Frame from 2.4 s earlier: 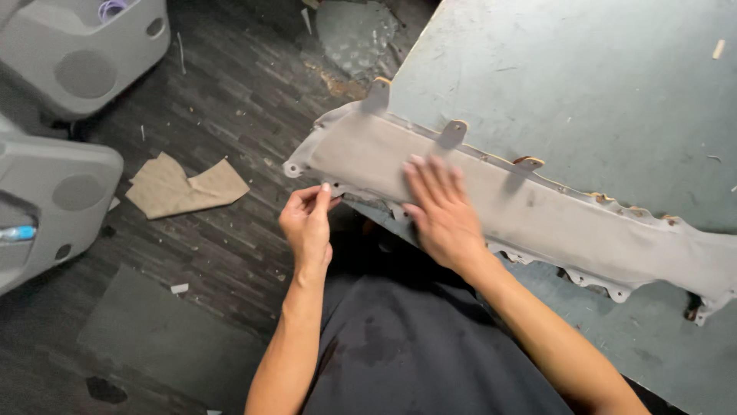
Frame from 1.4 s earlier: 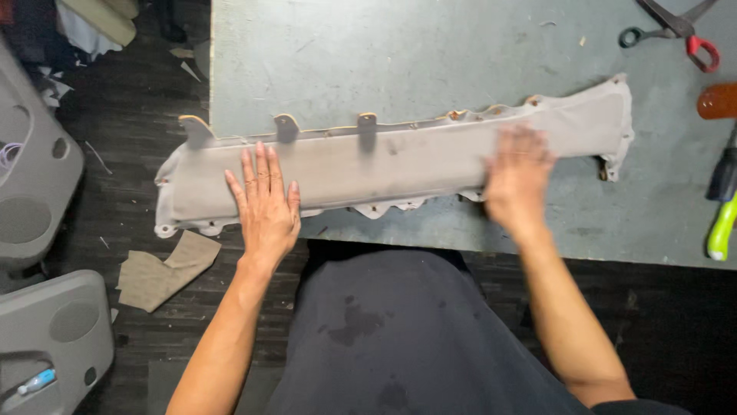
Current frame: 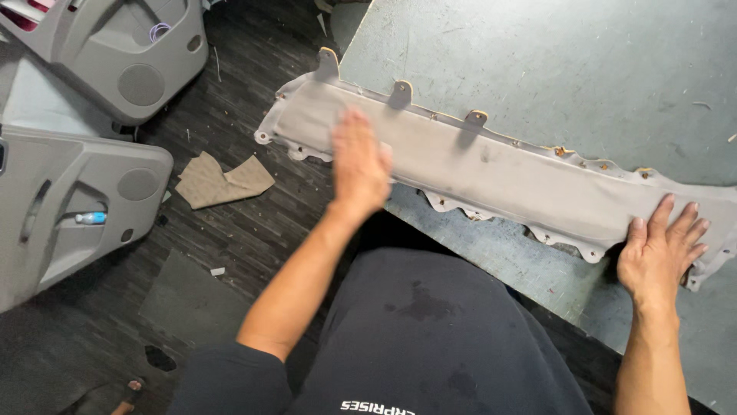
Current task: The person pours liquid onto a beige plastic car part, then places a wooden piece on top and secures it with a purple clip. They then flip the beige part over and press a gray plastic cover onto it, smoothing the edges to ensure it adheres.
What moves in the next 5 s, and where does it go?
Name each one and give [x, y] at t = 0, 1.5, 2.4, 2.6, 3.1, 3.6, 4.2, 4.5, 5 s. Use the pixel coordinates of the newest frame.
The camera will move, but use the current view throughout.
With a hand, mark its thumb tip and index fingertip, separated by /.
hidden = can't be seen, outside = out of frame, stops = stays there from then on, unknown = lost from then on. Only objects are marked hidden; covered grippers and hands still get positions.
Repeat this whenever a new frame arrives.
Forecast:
left hand: [385, 150]/[360, 116] [351, 133]/[318, 107] [349, 126]/[313, 99] [381, 123]/[346, 93] [323, 128]/[306, 94] [387, 151]/[358, 119] [284, 116]/[264, 98] [285, 108]/[277, 87] [312, 106]/[304, 87]
right hand: [635, 224]/[671, 199] [639, 213]/[678, 184] [636, 212]/[672, 185] [638, 212]/[675, 185] [638, 212]/[674, 184] [638, 202]/[675, 175] stops

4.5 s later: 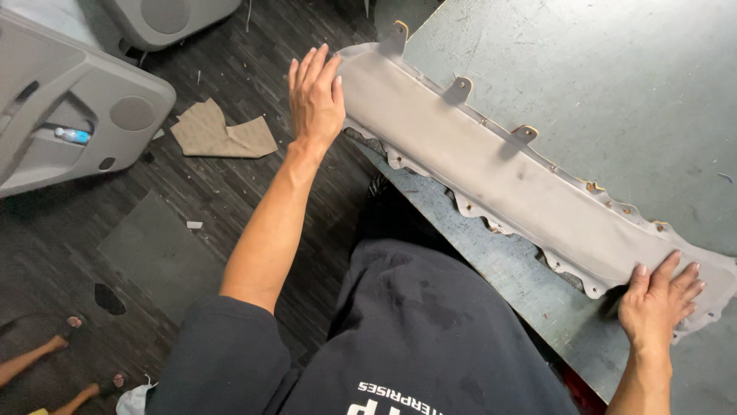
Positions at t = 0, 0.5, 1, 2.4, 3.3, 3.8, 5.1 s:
long gray fabric-covered car trim panel: [526, 196] [526, 196] [526, 196] [512, 202] [505, 196] [505, 190] [505, 190]
left hand: [339, 79]/[337, 57] [364, 87]/[363, 66] [440, 172]/[448, 140] [390, 172]/[379, 165] [382, 169]/[371, 164] [397, 157]/[403, 129] [370, 112]/[370, 77]
right hand: [640, 268]/[678, 255] [640, 267]/[678, 252] [641, 265]/[678, 250] [498, 215]/[514, 180] [410, 209]/[400, 174] [410, 211]/[402, 176] [550, 235]/[570, 208]

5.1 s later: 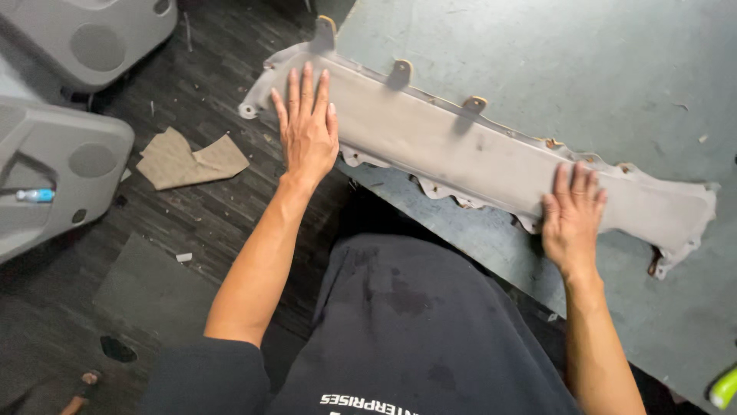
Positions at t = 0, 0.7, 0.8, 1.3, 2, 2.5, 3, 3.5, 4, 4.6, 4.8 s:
long gray fabric-covered car trim panel: [487, 163] [487, 163] [487, 163] [493, 152] [505, 150] [533, 157] [531, 155] [529, 155] [528, 166] [515, 183] [513, 183]
left hand: [333, 109]/[323, 73] [468, 175]/[486, 144] [469, 175]/[488, 144] [502, 185]/[522, 155] [588, 210]/[613, 174] [599, 208]/[622, 176] [594, 210]/[616, 178] [478, 158]/[490, 124] [374, 127]/[369, 94] [467, 207]/[469, 195] [463, 210]/[465, 196]
right hand: [543, 195]/[558, 163] [586, 221]/[609, 195] [615, 230]/[643, 209] [580, 208]/[605, 180] [634, 216]/[663, 192] [615, 203]/[634, 175] [614, 202]/[629, 173] [613, 198]/[629, 170] [620, 210]/[638, 184] [496, 214]/[501, 208] [494, 213]/[499, 206]

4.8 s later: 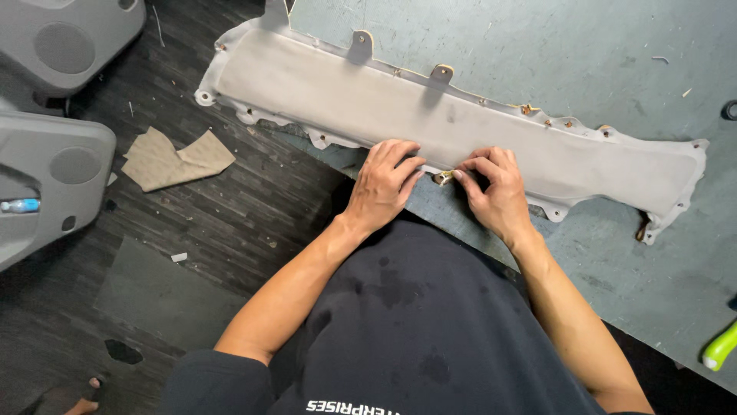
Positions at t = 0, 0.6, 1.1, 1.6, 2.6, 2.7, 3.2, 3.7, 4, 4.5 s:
long gray fabric-covered car trim panel: [458, 135] [429, 132] [413, 131] [426, 124] [426, 124] [426, 124] [416, 122] [410, 118] [411, 122] [415, 123]
left hand: [420, 173]/[420, 158] [216, 49]/[202, 34] [230, 61]/[221, 57] [323, 92]/[319, 64] [360, 150]/[361, 117] [354, 148]/[356, 116] [363, 128]/[361, 99] [361, 125]/[359, 93] [363, 130]/[356, 86] [364, 126]/[365, 72]
right hand: [458, 175]/[462, 166] [455, 166]/[458, 161] [460, 163]/[463, 158] [440, 146]/[447, 112] [413, 105]/[412, 74] [395, 78]/[393, 44] [368, 57]/[368, 45] [359, 84]/[359, 78] [361, 76]/[357, 67] [383, 68]/[375, 53]

